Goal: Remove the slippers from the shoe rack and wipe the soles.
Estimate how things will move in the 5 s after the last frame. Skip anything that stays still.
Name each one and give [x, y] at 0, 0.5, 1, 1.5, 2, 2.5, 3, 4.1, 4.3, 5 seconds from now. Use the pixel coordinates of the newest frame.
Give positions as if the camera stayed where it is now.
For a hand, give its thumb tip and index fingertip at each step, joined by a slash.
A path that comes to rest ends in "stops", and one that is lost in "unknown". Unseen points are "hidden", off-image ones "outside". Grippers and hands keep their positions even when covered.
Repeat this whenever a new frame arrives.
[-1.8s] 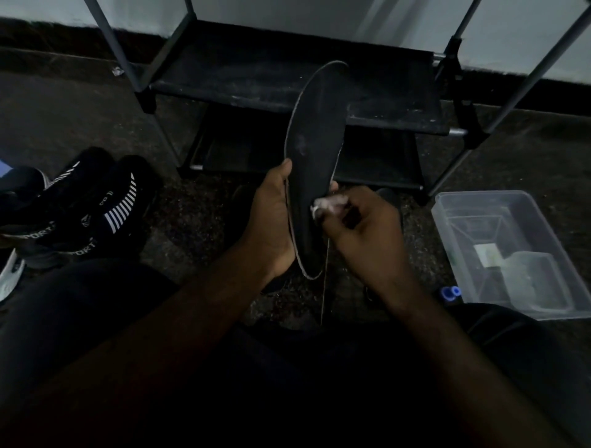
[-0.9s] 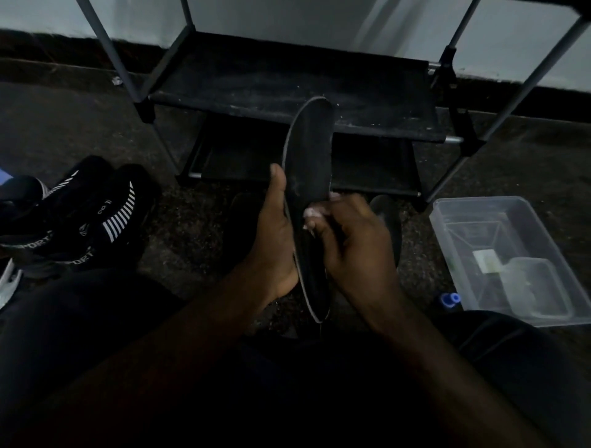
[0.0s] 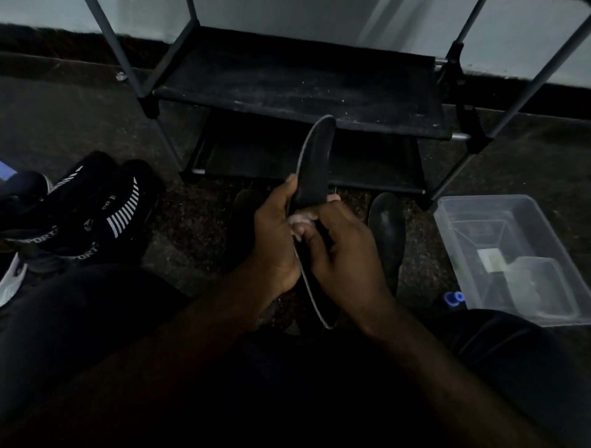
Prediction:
black insole: [310, 207] [301, 206] [301, 212] [299, 213] [303, 218] [301, 213] [304, 207] [308, 227] [303, 210] [309, 226]
crumpled white wipe: [298, 222] [304, 219] [319, 216] [318, 223] [321, 218] [313, 219] [307, 218] [323, 210] [304, 220] [326, 204]
left hand: [292, 179]/[331, 196] [280, 160]/[325, 187] [295, 170]/[328, 190] [291, 169]/[322, 183] [304, 173]/[326, 192] [305, 177]/[327, 194] [292, 175]/[324, 198] [284, 171]/[329, 202] [280, 164]/[326, 199] [283, 168]/[334, 199]
right hand: [303, 223]/[299, 220] [308, 220]/[302, 211] [317, 215]/[317, 215] [311, 222]/[313, 229] [316, 218]/[315, 220] [307, 222]/[304, 219] [304, 222]/[301, 220] [320, 208]/[318, 213] [302, 221]/[301, 226] [324, 203]/[324, 208]

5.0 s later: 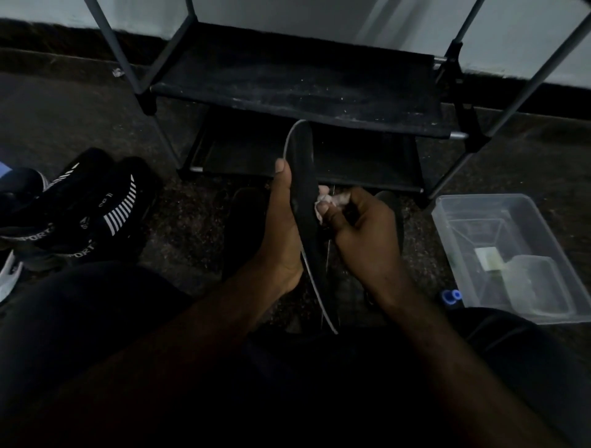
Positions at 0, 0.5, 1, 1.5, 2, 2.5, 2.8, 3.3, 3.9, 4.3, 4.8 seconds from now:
black insole: [307, 224] [309, 231] [311, 246] [309, 249] [310, 248] [313, 238] [310, 243] [310, 246] [314, 239] stops
crumpled white wipe: [325, 202] [320, 204] [305, 217] [304, 219] [307, 216] [315, 210] [307, 212] [306, 213] [323, 205] [322, 206] [325, 201]
left hand: [282, 166]/[333, 197] [288, 170]/[336, 198] [285, 170]/[329, 201] [285, 169]/[332, 199] [291, 167]/[336, 200] [296, 168]/[344, 198] [291, 168]/[345, 200] [291, 171]/[338, 195] [298, 183]/[342, 198] [299, 172]/[350, 203] [301, 173]/[337, 194]
right hand: [323, 201]/[323, 206] [317, 205]/[316, 208] [302, 221]/[300, 224] [299, 222]/[297, 226] [303, 217]/[302, 218] [312, 211]/[310, 212] [303, 217]/[302, 214] [301, 218]/[298, 215] [320, 205]/[321, 210] [319, 204]/[319, 210] [324, 199]/[324, 205]

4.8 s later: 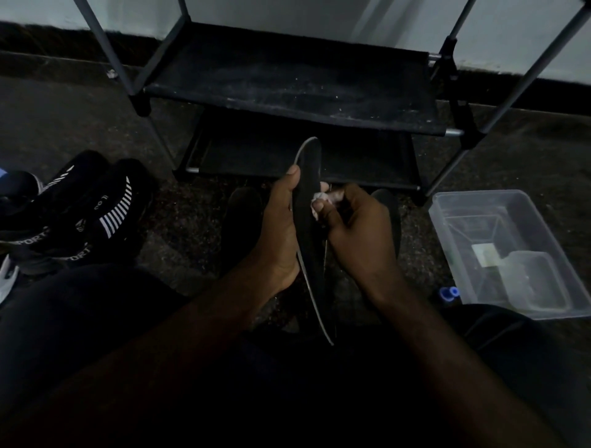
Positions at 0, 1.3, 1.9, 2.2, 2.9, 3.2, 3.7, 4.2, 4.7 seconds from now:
black insole: [310, 240] [311, 247] [306, 252] [309, 252] [305, 250] [312, 248] [306, 249] [308, 246] [309, 242]
crumpled white wipe: [320, 200] [322, 199] [300, 216] [303, 211] [300, 214] [311, 204] [303, 214] [303, 208] [322, 193]
left hand: [295, 172]/[333, 193] [299, 180]/[346, 199] [289, 173]/[330, 194] [293, 178]/[338, 203] [279, 164]/[326, 192] [286, 173]/[341, 194] [279, 167]/[324, 191] [293, 168]/[328, 188] [285, 169]/[327, 187]
right hand: [320, 198]/[320, 204] [321, 198]/[321, 204] [296, 221]/[294, 222] [299, 215]/[296, 213] [296, 218]/[291, 217] [310, 204]/[308, 205] [299, 215]/[301, 216] [303, 209]/[300, 205] [324, 190]/[323, 195]

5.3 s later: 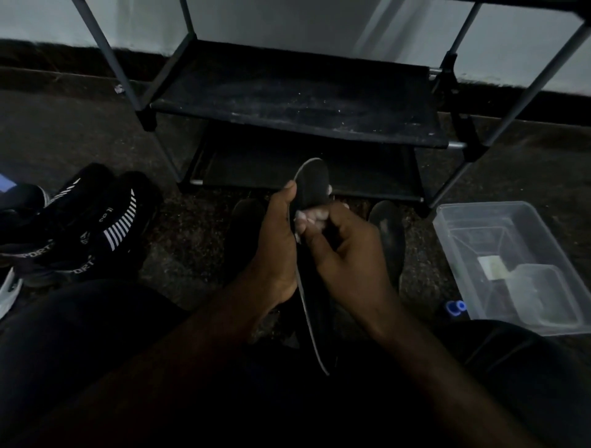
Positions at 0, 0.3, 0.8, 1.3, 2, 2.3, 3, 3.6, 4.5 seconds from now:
crumpled white wipe: [305, 218] [322, 210] [306, 218] [312, 207] [306, 225] [322, 215] [344, 192] [327, 204] [317, 216]
left hand: [294, 187]/[342, 201] [302, 188]/[337, 200] [295, 191]/[334, 197] [299, 190]/[339, 203] [288, 186]/[339, 205] [287, 183]/[334, 204] [294, 183]/[338, 198] [291, 182]/[338, 196] [284, 175]/[337, 197]
right hand: [303, 220]/[300, 220] [321, 209]/[317, 211] [305, 219]/[300, 220] [315, 208]/[311, 207] [304, 227]/[300, 232] [319, 214]/[317, 218] [346, 191]/[344, 197] [337, 206]/[333, 193] [316, 218]/[318, 212]

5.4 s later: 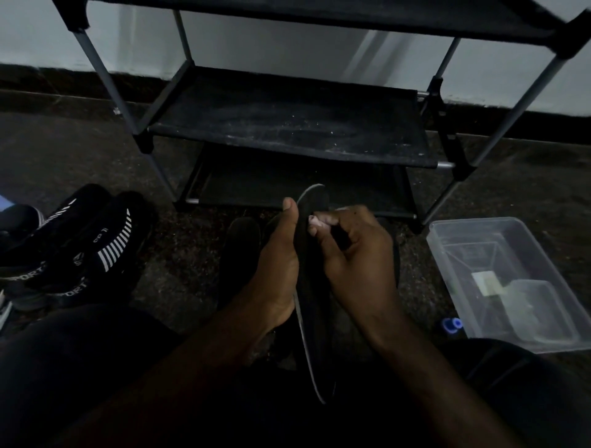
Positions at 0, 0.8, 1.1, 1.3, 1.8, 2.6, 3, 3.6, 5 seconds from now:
black insole: [313, 291] [318, 308] [318, 308] [315, 308] [315, 305] [298, 285] [301, 288] [304, 290] [302, 250]
crumpled white wipe: [317, 223] [328, 214] [342, 203] [328, 205] [345, 206] [296, 253] [301, 244] [324, 217] [305, 234]
left hand: [289, 205]/[336, 221] [304, 214]/[344, 223] [306, 215]/[349, 223] [304, 212]/[345, 221] [303, 211]/[342, 223] [270, 189]/[315, 208] [277, 194]/[322, 217] [286, 193]/[327, 220] [276, 196]/[332, 221]
right hand: [318, 221]/[316, 215] [329, 215]/[324, 209] [342, 202]/[338, 200] [329, 206]/[326, 203] [344, 204]/[342, 204] [296, 258]/[290, 255] [302, 249]/[296, 246] [326, 221]/[324, 222] [310, 236]/[302, 232]

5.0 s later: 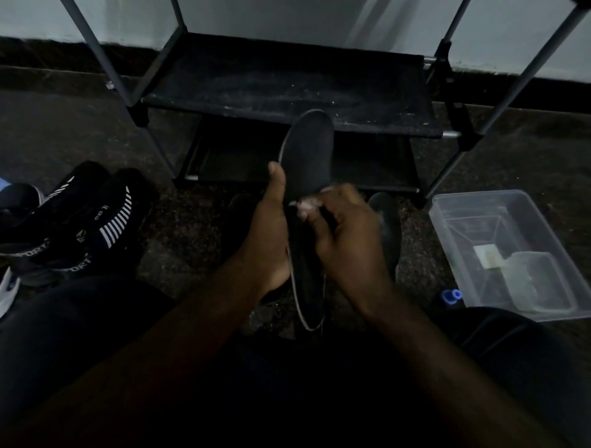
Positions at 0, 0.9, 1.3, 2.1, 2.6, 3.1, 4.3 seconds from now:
black insole: [302, 222] [287, 181] [267, 167] [286, 178] [318, 227] [321, 250] [320, 255]
crumpled white wipe: [306, 205] [304, 218] [279, 246] [348, 194] [343, 219] hidden hidden
black insole: [390, 231] [390, 231] [390, 231] [390, 231] [390, 231] [390, 231] [373, 250]
left hand: [275, 166]/[333, 192] [272, 155]/[326, 190] [239, 149]/[315, 169] [264, 160]/[305, 177] [314, 212]/[322, 219] [314, 254]/[305, 243] [331, 239]/[314, 226]
right hand: [310, 206]/[302, 203] [299, 223]/[297, 222] [280, 250]/[270, 249] [341, 195]/[341, 197] [326, 219]/[331, 234] [326, 242]/[337, 251] [360, 238]/[399, 238]

